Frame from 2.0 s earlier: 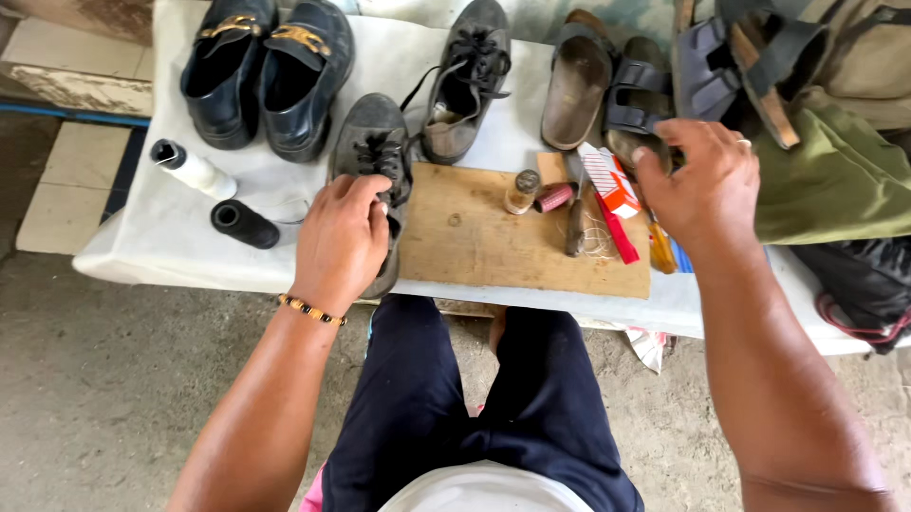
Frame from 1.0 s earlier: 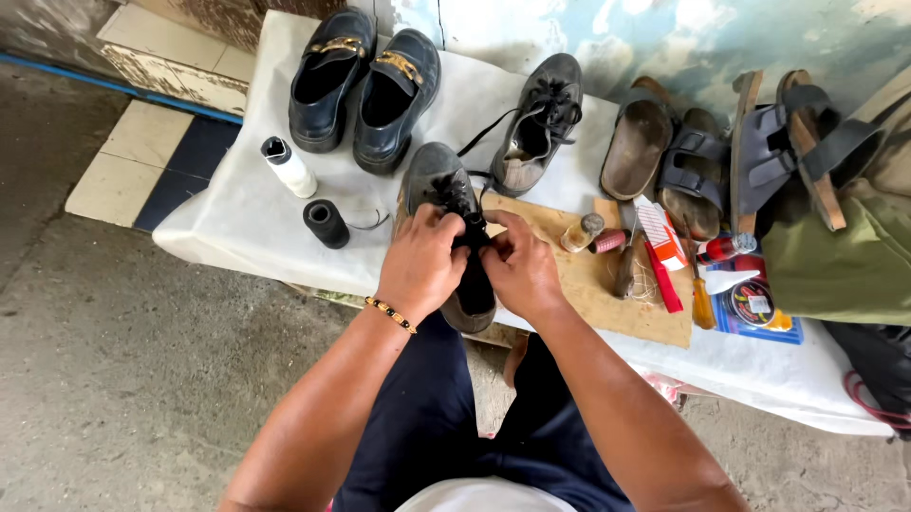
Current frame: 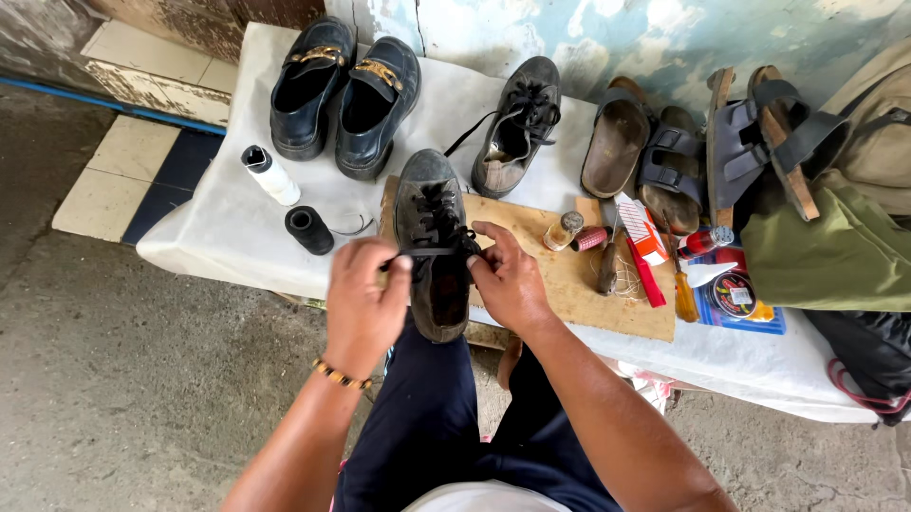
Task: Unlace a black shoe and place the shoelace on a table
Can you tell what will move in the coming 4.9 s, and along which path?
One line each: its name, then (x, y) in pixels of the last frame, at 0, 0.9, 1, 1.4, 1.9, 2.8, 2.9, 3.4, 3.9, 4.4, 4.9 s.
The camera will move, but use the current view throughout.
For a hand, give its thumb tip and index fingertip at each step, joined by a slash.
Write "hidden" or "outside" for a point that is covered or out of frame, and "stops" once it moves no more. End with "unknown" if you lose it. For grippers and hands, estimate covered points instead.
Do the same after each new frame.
black shoelace: (437, 228) (437, 216) (434, 216) (446, 226) (439, 213) (437, 213) (437, 204) (411, 230) (435, 211) (435, 214) (449, 223)
left hand: (407, 261)/(410, 268) (438, 261)/(421, 260) (435, 259)/(423, 260) (417, 261)/(416, 266) (418, 257)/(418, 261) (404, 251)/(402, 220) (441, 260)/(451, 233) (334, 203)/(329, 214) (436, 278)/(419, 266) (426, 255)/(413, 268) (418, 255)/(413, 267)
right hand: (478, 262)/(477, 228) (454, 258)/(459, 252) (447, 271)/(446, 248) (505, 232)/(510, 232) (460, 240)/(466, 239) (474, 256)/(473, 222) (470, 256)/(469, 222) (477, 259)/(474, 227) (449, 247)/(454, 239) (458, 257)/(442, 225) (488, 245)/(492, 209)

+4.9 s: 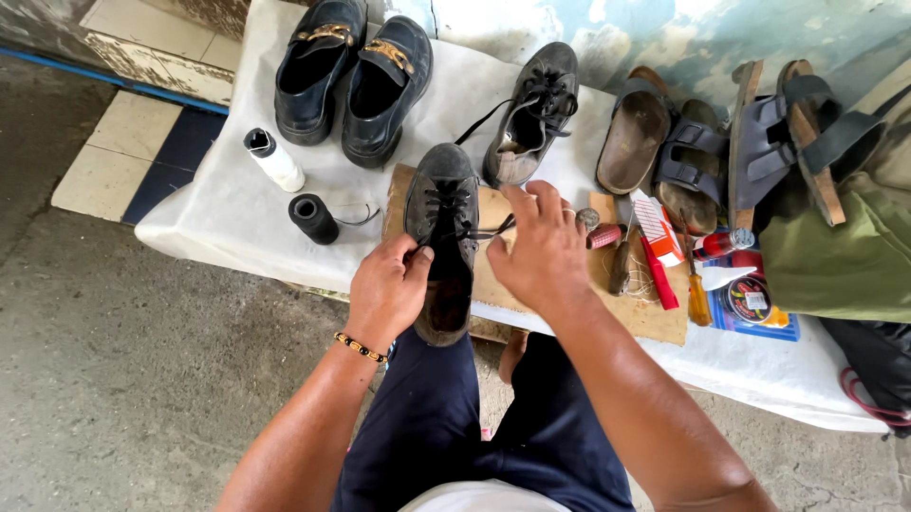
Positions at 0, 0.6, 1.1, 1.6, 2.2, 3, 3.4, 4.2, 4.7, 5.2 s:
black shoelace: (458, 216) (459, 220) (446, 202) (458, 208) (455, 204) (437, 210) (455, 204) (439, 214) (441, 202) (439, 203)
left hand: (425, 248)/(419, 261) (422, 247)/(418, 262) (425, 248)/(414, 262) (440, 222)/(445, 216) (430, 222)/(433, 202) (401, 184)/(403, 178) (459, 240)/(454, 224) (419, 204)/(414, 199) (452, 232)/(439, 222) (429, 214)/(422, 213)
right hand: (497, 240)/(503, 203) (509, 216)/(517, 219) (457, 236)/(465, 235) (454, 273)/(476, 214) (483, 257)/(483, 218) (484, 257)/(484, 219) (480, 257)/(481, 218) (486, 260)/(486, 224) (459, 243)/(462, 201) (482, 252)/(478, 215)

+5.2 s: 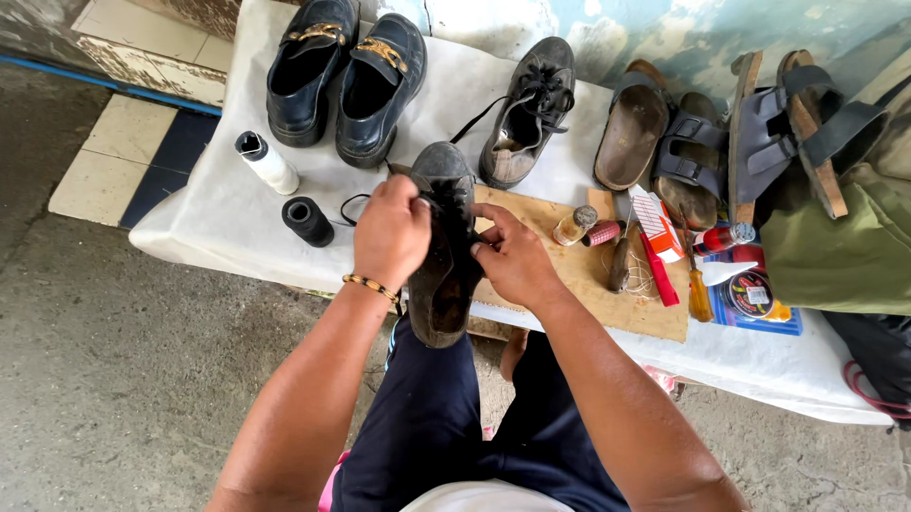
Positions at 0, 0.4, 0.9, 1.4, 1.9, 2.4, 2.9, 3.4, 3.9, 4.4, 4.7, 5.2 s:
black shoelace: (434, 199) (437, 194) (439, 203) (452, 208) (446, 208) (436, 199) (451, 212) (441, 200) (379, 215) (435, 199) (374, 209) (408, 219)
left hand: (425, 211)/(417, 210) (459, 242)/(445, 224) (415, 244)/(417, 203) (414, 246)/(415, 210) (410, 246)/(413, 212) (409, 243)/(413, 207) (428, 247)/(439, 221) (407, 208)/(400, 201) (451, 233)/(447, 229) (430, 211)/(431, 197) (446, 234)/(440, 227) (371, 157)/(369, 157)
right hand: (479, 249)/(474, 211) (478, 244)/(473, 211) (462, 244)/(447, 216) (493, 236)/(482, 193) (496, 208)/(497, 211) (445, 234)/(451, 223) (510, 255)/(515, 212) (485, 251)/(483, 224) stops

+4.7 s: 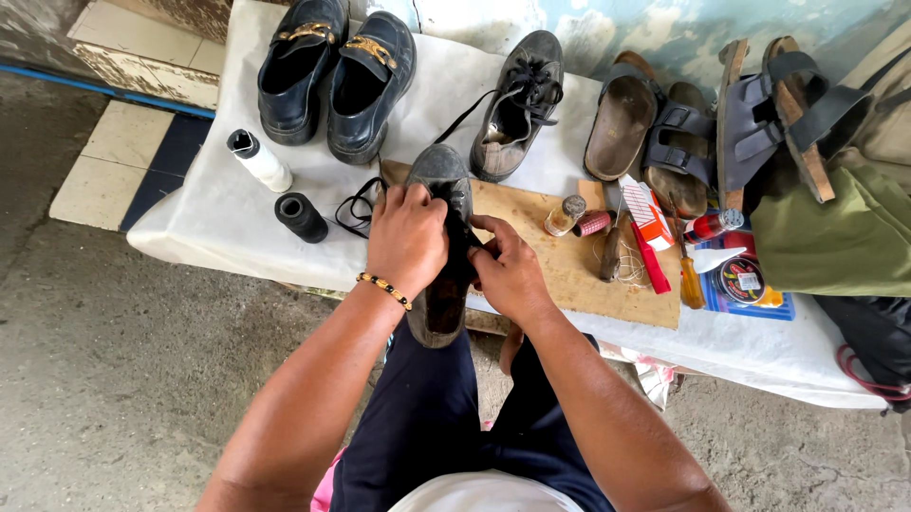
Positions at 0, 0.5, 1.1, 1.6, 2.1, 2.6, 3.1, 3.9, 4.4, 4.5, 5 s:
black shoelace: (367, 208) (399, 215) (368, 217) (381, 213) (412, 213) (393, 209) (365, 222) (416, 210) (344, 220) (342, 223) (397, 187)
left hand: (438, 231)/(432, 224) (360, 156)/(358, 155) (437, 253)/(420, 249) (409, 242)/(401, 250) (410, 241)/(402, 250) (407, 240)/(402, 249) (409, 240)/(399, 248) (421, 240)/(409, 238) (429, 223)/(441, 212) (424, 224)/(440, 206) (390, 159)/(398, 172)
right hand: (476, 250)/(475, 223) (477, 247)/(474, 219) (455, 235)/(451, 222) (470, 225)/(452, 189) (495, 200)/(502, 193) (463, 206)/(468, 206) (431, 232)/(436, 223) (460, 249)/(464, 219) (478, 246)/(471, 210) (482, 249)/(473, 214) (483, 250)/(473, 218)

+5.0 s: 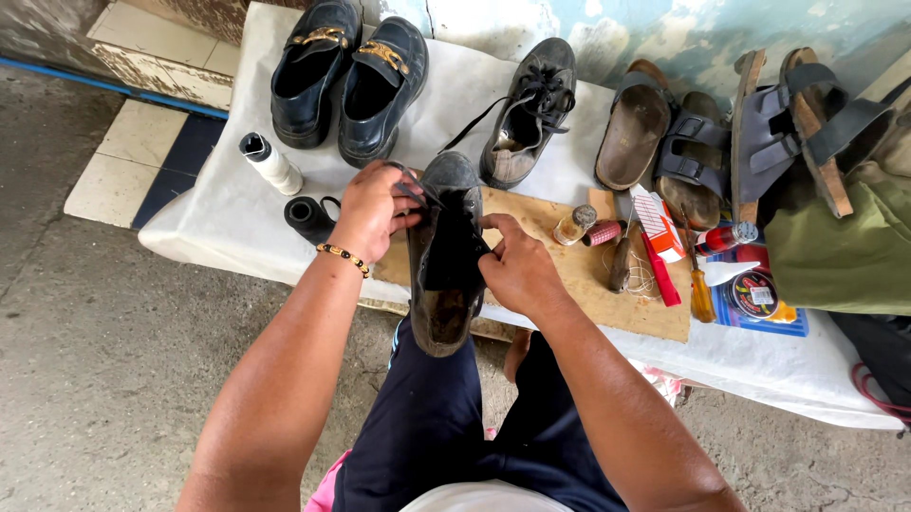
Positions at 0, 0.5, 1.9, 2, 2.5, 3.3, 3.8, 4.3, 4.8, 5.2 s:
black shoelace: (406, 193) (352, 224) (419, 194) (360, 192) (413, 197) (358, 205) (361, 204) (411, 212) (360, 206) (408, 212)
left hand: (400, 165)/(407, 178) (457, 209)/(451, 207) (400, 175)/(412, 152) (440, 199)/(454, 184) (400, 162)/(394, 155) (426, 229)/(425, 206) stops
right hand: (491, 258)/(482, 225) (488, 259)/(480, 228) (491, 263)/(481, 230) (491, 264)/(482, 231) (490, 264)/(479, 231) (476, 234)/(485, 240) (466, 227)/(458, 198) (493, 218)/(494, 212) (452, 232)/(453, 225) (492, 249)/(498, 222)

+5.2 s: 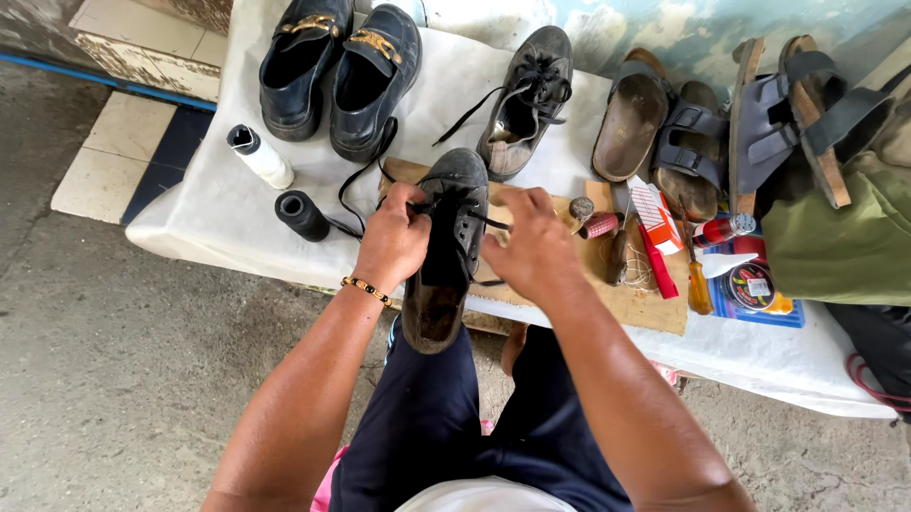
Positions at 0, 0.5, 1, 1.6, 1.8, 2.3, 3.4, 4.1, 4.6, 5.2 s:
black shoelace: (406, 205) (414, 204) (421, 202) (377, 175) (398, 175) (364, 178) (365, 181) (370, 180) (396, 164) (377, 185)
left hand: (424, 216)/(422, 200) (420, 213)/(421, 197) (431, 209)/(427, 196) (429, 185)/(432, 191) (396, 169)/(402, 173) (450, 215)/(447, 201) (447, 197)/(455, 173) (460, 217)/(457, 201) (414, 185)/(394, 152) (446, 235)/(438, 189)
right hand: (492, 241)/(497, 214) (472, 226)/(468, 219) (486, 232)/(481, 253) (445, 255)/(472, 206) (471, 250)/(481, 199) (473, 243)/(478, 194) (479, 245)/(488, 198) (477, 247)/(488, 203) (471, 226)/(481, 198) (479, 202)/(479, 202)

